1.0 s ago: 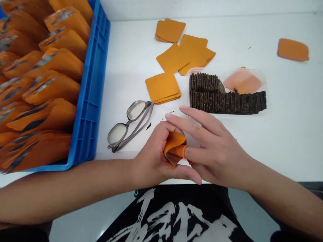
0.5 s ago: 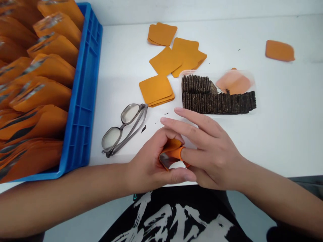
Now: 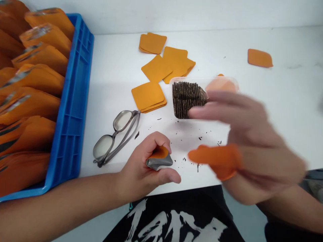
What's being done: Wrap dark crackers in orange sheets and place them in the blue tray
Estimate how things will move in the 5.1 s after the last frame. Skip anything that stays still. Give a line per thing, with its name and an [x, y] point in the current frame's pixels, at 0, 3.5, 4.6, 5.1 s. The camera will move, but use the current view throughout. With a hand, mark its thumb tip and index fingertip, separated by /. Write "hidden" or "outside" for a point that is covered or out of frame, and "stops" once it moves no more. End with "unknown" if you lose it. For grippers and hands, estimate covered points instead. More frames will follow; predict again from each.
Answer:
orange paper pouch: [159, 158] [152, 161] [155, 153] [156, 154]
dark square cracker: hidden [167, 171] [171, 152] [169, 155]
left hand: [183, 184]/[167, 158] [189, 195]/[168, 147] [187, 180]/[170, 142] [183, 175]/[168, 142]
right hand: [215, 153]/[197, 160] [175, 172]/[170, 177] [182, 147]/[168, 148] unknown

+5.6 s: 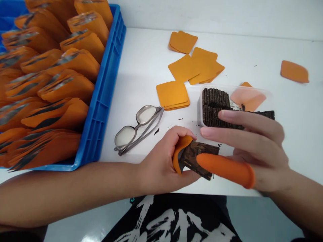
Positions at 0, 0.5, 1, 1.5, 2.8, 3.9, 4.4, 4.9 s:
orange paper pouch: [181, 153] [182, 154] [183, 159] [188, 148] [179, 143] [181, 149] [198, 148] [197, 140]
dark square cracker: [199, 159] [186, 158] hidden hidden hidden hidden hidden hidden
left hand: [201, 178]/[196, 144] [208, 176]/[195, 144] [199, 173]/[211, 147] [203, 158]/[208, 140] [194, 144]/[189, 145] [180, 148]/[183, 144] [184, 145]/[188, 143] [177, 137]/[188, 139]
right hand: [213, 150]/[201, 160] [203, 150]/[198, 157] [200, 168]/[191, 156] [210, 137]/[201, 131] [200, 139]/[192, 137] [203, 144]/[189, 138] [207, 142]/[197, 137] [209, 133]/[199, 130]

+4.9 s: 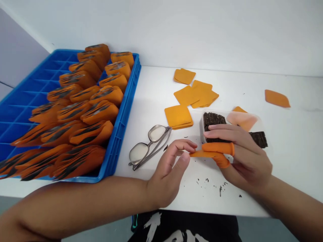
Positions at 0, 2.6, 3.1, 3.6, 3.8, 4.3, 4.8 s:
orange paper pouch: [178, 115] [178, 115] [178, 115] [178, 115] [178, 115] [181, 100] [236, 150]
left hand: [187, 153]/[195, 155] [220, 191]/[216, 171] [222, 196]/[219, 177] [223, 197]/[219, 173] [220, 192]/[217, 178] [216, 191]/[219, 184] [220, 198]/[205, 172]

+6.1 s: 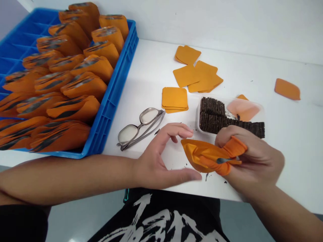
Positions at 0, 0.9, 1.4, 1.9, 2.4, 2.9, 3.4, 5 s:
orange paper pouch: [206, 155] [185, 140] [184, 150] [186, 146] [184, 143] [187, 163] [184, 159] [182, 153]
left hand: [201, 177]/[194, 139] [191, 157]/[190, 131] [193, 165]/[192, 140] [190, 157]/[192, 133] [182, 151]/[189, 129] [194, 187]/[201, 156] [180, 177]/[198, 152] [191, 170]/[190, 149]
right hand: [200, 157]/[228, 165] [196, 153]/[193, 148] [182, 168]/[197, 160] [200, 153]/[202, 163] [192, 147]/[205, 162] [188, 176]/[214, 180] [209, 186]/[203, 164] unknown

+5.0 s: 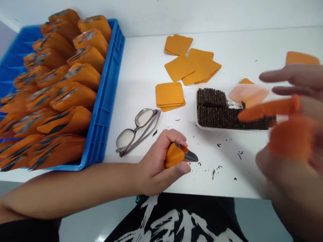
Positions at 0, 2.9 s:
orange paper pouch: [179, 155] [183, 164]
left hand: [190, 174]/[188, 149] [208, 194]/[196, 147]

